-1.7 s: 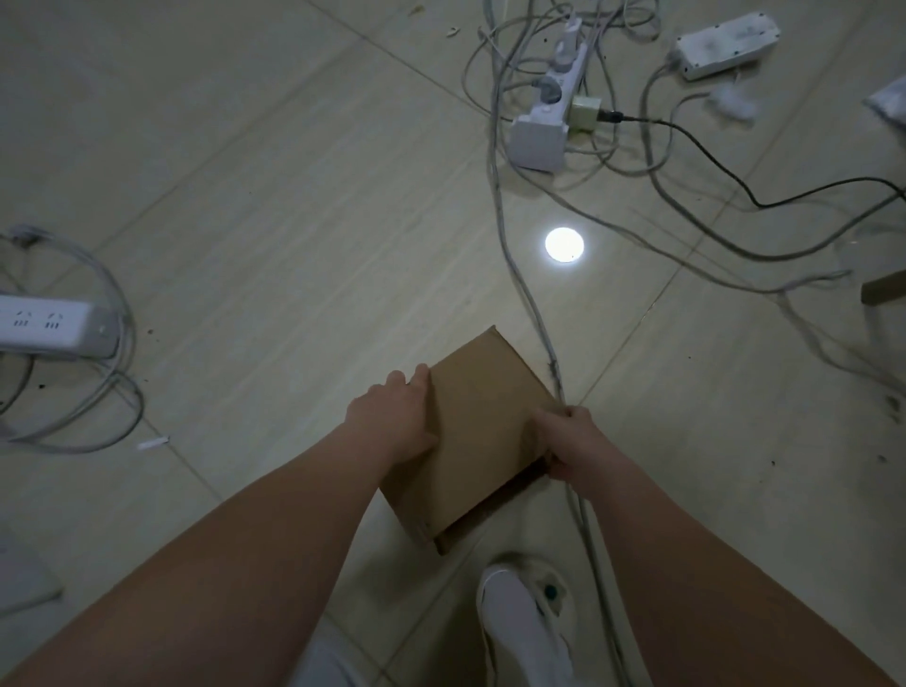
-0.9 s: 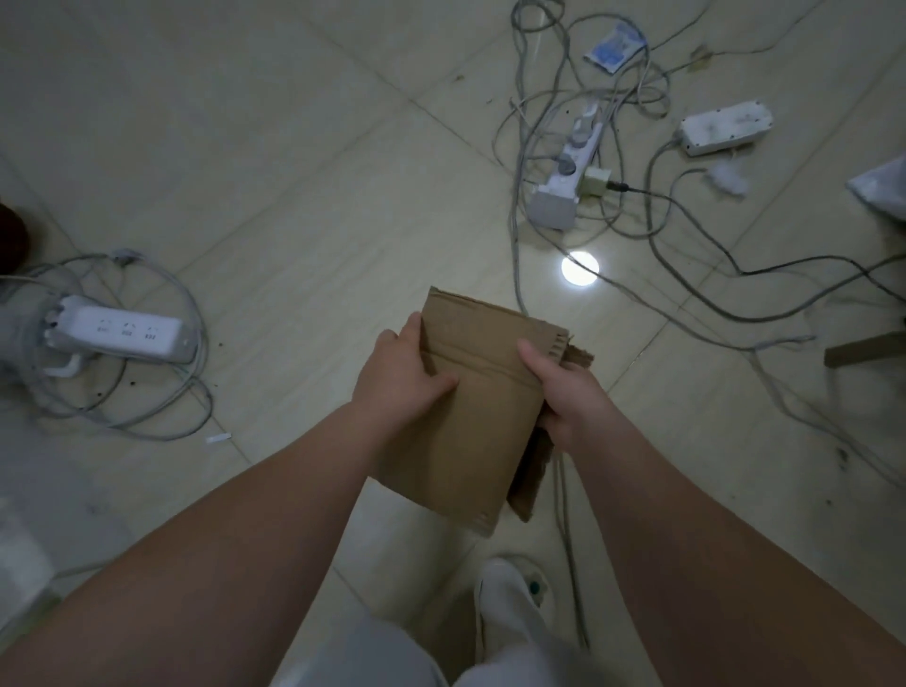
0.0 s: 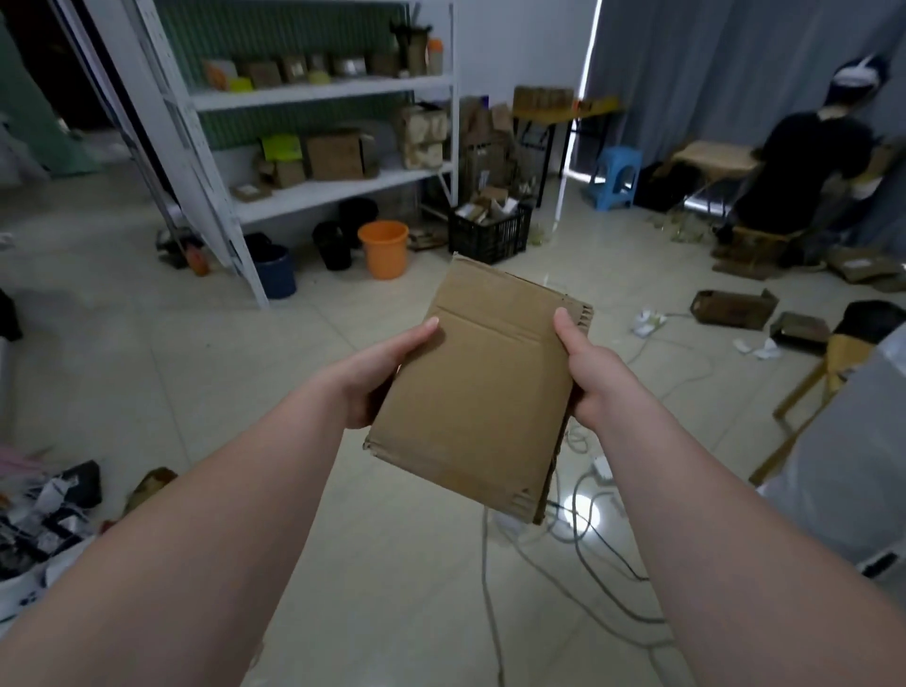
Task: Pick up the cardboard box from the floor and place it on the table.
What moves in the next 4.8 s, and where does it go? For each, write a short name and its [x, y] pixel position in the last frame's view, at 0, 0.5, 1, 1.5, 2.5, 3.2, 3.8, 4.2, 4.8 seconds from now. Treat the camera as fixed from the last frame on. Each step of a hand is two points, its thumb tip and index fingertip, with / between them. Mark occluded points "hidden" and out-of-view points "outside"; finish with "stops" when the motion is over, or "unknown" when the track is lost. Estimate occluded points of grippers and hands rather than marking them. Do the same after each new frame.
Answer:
brown cardboard box with torn label: [478, 390] [459, 311] [397, 195] [405, 152] [453, 105] [467, 93] [502, 92] [529, 80] [557, 71]
left hand: [445, 328]/[445, 370] [415, 245]/[421, 299] [365, 145]/[365, 183] [353, 97]/[360, 124] [430, 111]/[429, 97] [437, 97]/[441, 88] [477, 90]/[478, 89] [503, 76]/[507, 82] [543, 57]/[543, 75]
right hand: [548, 305]/[536, 342] [533, 246]/[521, 272] [444, 176]/[434, 192] [441, 151]/[427, 155] [473, 115]/[469, 124] [499, 94]/[494, 115] [522, 93]/[515, 107] [549, 80]/[543, 89] [575, 75]/[569, 81]

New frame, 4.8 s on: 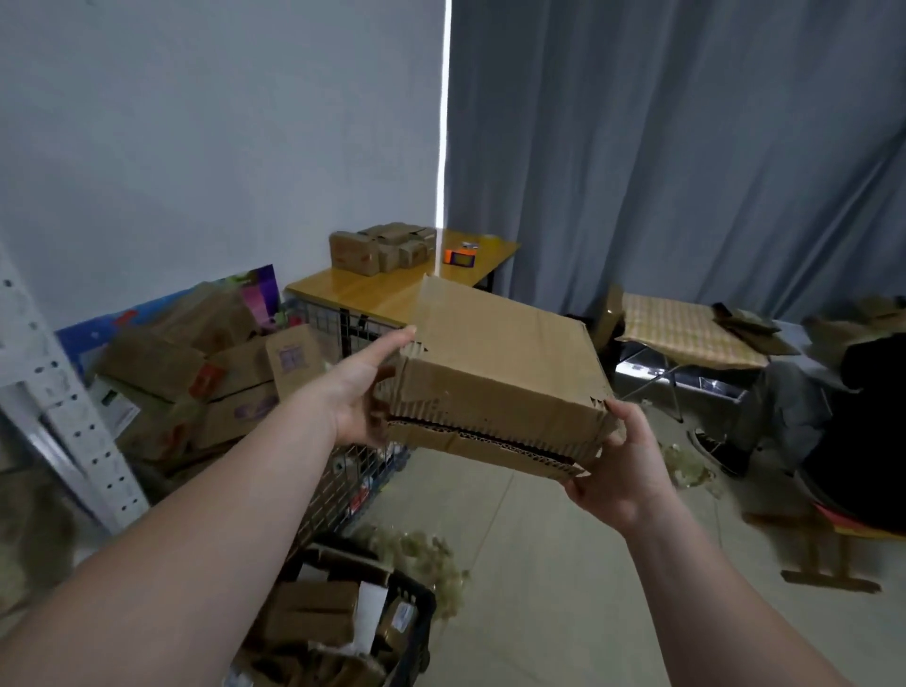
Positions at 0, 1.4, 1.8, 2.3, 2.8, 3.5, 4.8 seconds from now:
brown cardboard box with torn label: [498, 380] [571, 223] [524, 204] [497, 198] [485, 208] [446, 230] [444, 237]
left hand: [425, 334]/[429, 374] [555, 214]/[528, 225] [502, 204]/[486, 192] [480, 198]/[461, 187] [469, 206]/[451, 205] [429, 227]/[416, 235] [426, 242]/[412, 244]
right hand: [594, 402]/[562, 415] [601, 226]/[597, 236] [550, 196]/[548, 205] [516, 194]/[513, 196] [492, 203]/[490, 202] [458, 231]/[450, 228] [453, 237]/[451, 242]

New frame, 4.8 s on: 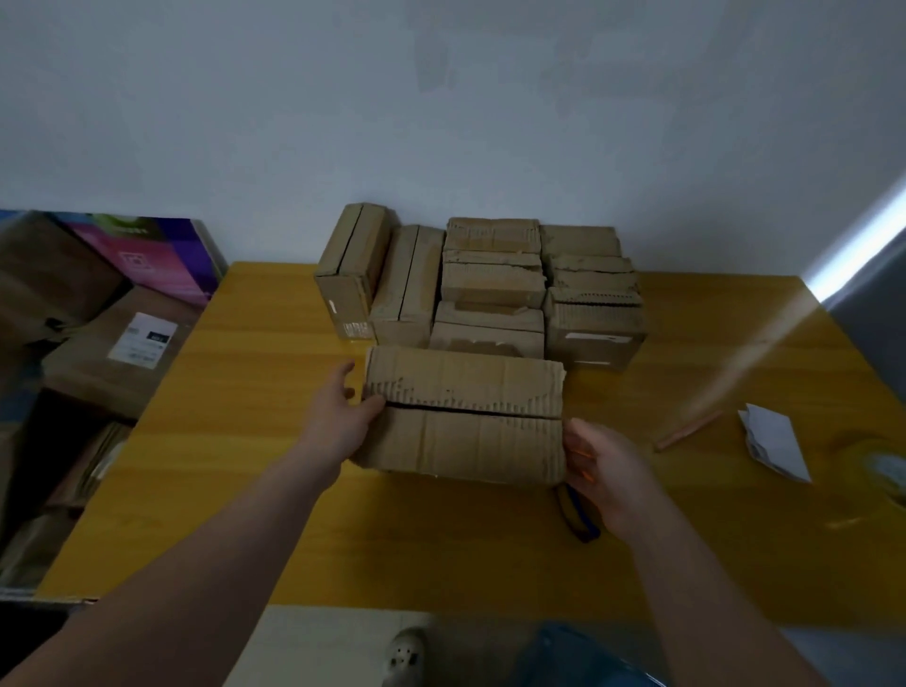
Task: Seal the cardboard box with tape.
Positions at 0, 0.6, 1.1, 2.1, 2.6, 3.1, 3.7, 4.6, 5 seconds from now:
brown cardboard box with torn label: [462, 416] [465, 391] [469, 406] [466, 434] [466, 434] [466, 434] [466, 434] [471, 437] [473, 429]
blue and orange tape dispenser: [578, 507] [592, 465] [621, 344] [474, 321] [452, 324] [410, 333] [376, 316] [392, 299] [499, 316]
left hand: [382, 389]/[356, 360] [454, 429]/[451, 331] [446, 449]/[462, 336] [432, 326]/[439, 337] [430, 334]/[431, 329] [370, 352]/[373, 357] [389, 383]/[386, 395] [413, 440]/[445, 343] [424, 447]/[474, 350]
right hand: [565, 422]/[555, 424] [568, 493]/[588, 496] [663, 350]/[657, 363] [528, 389]/[526, 301] [516, 388]/[506, 290] [493, 382]/[456, 311] [464, 371]/[442, 306] [462, 371]/[457, 308] [543, 381]/[528, 321]

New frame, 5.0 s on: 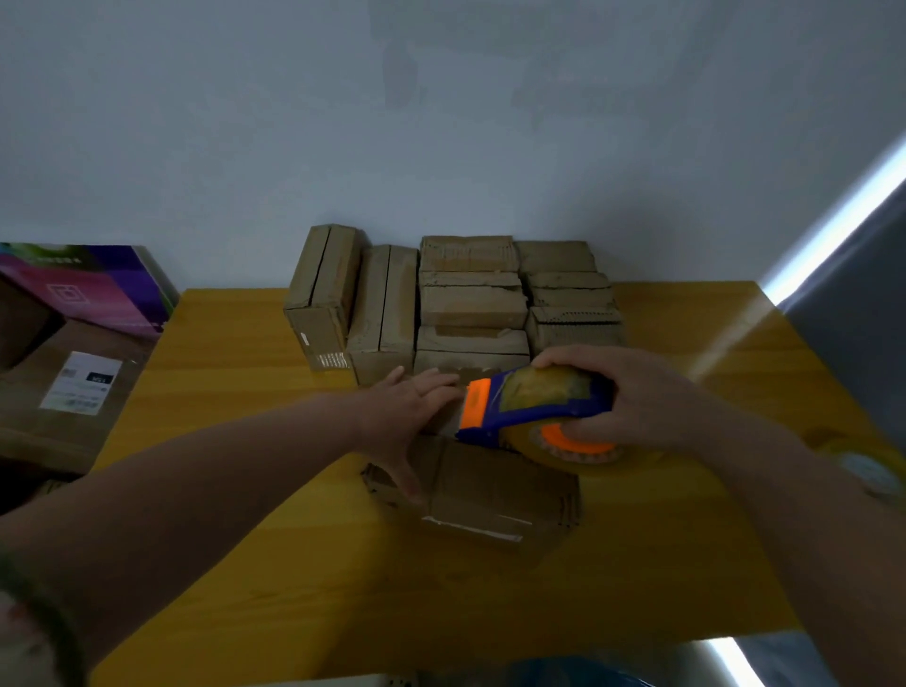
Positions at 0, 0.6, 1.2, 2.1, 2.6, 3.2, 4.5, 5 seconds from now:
brown cardboard box with torn label: [473, 470] [440, 474] [446, 465] [456, 466] [418, 447] [405, 444] stops
blue and orange tape dispenser: [555, 416] [526, 420] [605, 448] [648, 493] [591, 487] [614, 489] [591, 465] [557, 427]
left hand: [422, 494]/[465, 383] [401, 499]/[447, 384] [427, 505]/[483, 400] [447, 508]/[499, 404] [510, 531]/[525, 412] [486, 500]/[516, 411] [499, 499]/[486, 396] [404, 402]/[368, 355]
right hand: [551, 425]/[532, 363] [513, 431]/[503, 369] [605, 466]/[588, 414] [660, 540]/[625, 446] [590, 512]/[568, 430] [621, 521]/[599, 419] [559, 461]/[577, 413] [523, 419]/[559, 367]

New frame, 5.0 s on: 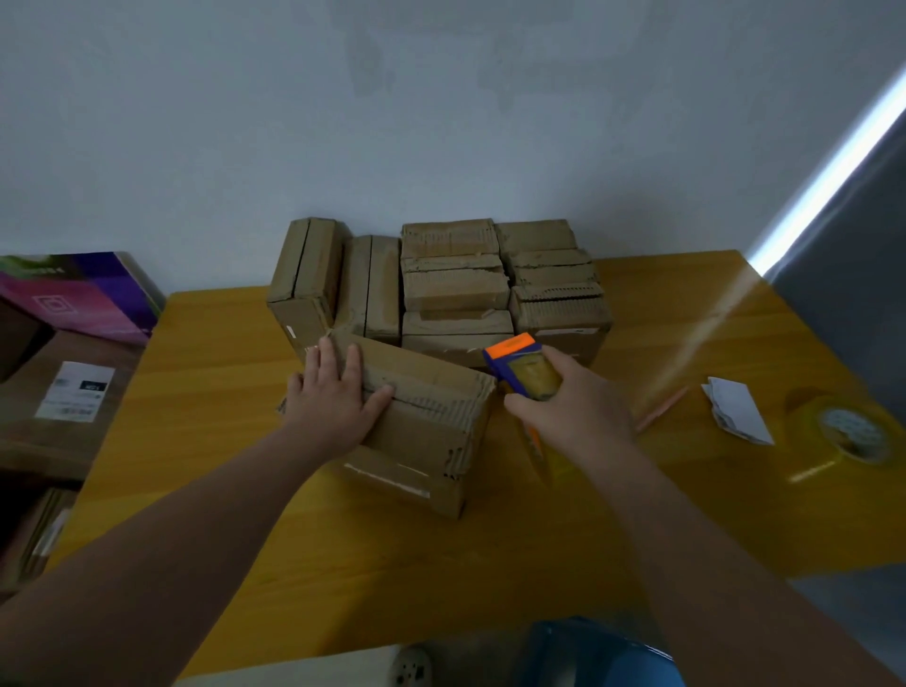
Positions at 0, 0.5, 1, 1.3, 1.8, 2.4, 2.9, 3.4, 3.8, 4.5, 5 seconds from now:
brown cardboard box with torn label: [394, 422] [419, 424] [426, 463] [405, 457] [397, 418] [379, 424] stops
blue and orange tape dispenser: [538, 397] [574, 413] [610, 408] [582, 433] [544, 433] [503, 455] [503, 440] [501, 448] [499, 448] [447, 417] [409, 399]
left hand: [389, 383]/[351, 341] [526, 490]/[489, 389] [453, 576]/[511, 495] [388, 555]/[474, 505] [375, 475]/[423, 405] [403, 419]/[416, 428] [407, 421]/[418, 423] [424, 438]/[436, 453] [421, 445]/[429, 454] [376, 376]/[377, 354] [354, 343]/[353, 331]
right hand: [504, 390]/[537, 339] [548, 413]/[571, 352] [590, 425]/[627, 354] [563, 444]/[598, 375] [560, 488]/[549, 379] [548, 519]/[498, 402] [550, 501]/[497, 384] [558, 513]/[498, 391] [546, 508]/[497, 393] [479, 376]/[469, 405] [431, 358]/[429, 377]

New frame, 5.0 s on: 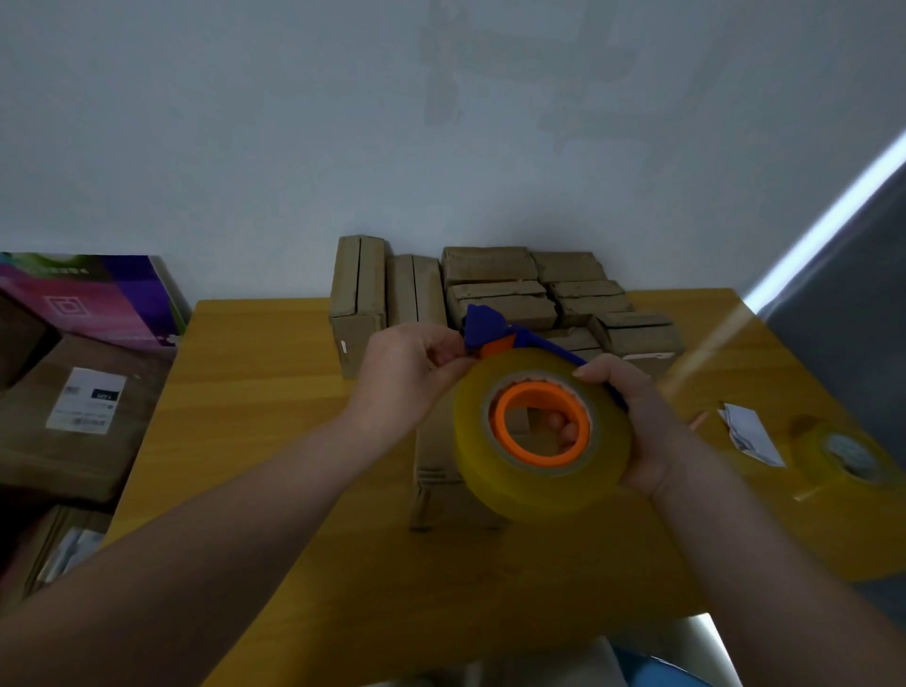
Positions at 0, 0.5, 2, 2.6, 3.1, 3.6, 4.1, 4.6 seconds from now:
blue and orange tape dispenser: [539, 418] [526, 401] [510, 406] [515, 407] [546, 415] [599, 443] [587, 474] [567, 475]
left hand: [476, 363]/[479, 352] [453, 350]/[454, 352] [465, 356]/[466, 361] [446, 395]/[453, 384] [453, 417]/[454, 394] [403, 399]/[411, 409] [390, 453]/[395, 473] [387, 472]/[394, 503]
right hand: [567, 380]/[557, 398] [546, 356]/[535, 375] [541, 378]/[540, 386] [547, 418]/[518, 336] [577, 454]/[551, 350] [619, 484]/[592, 384] [604, 514]/[558, 421] [596, 516]/[538, 426]

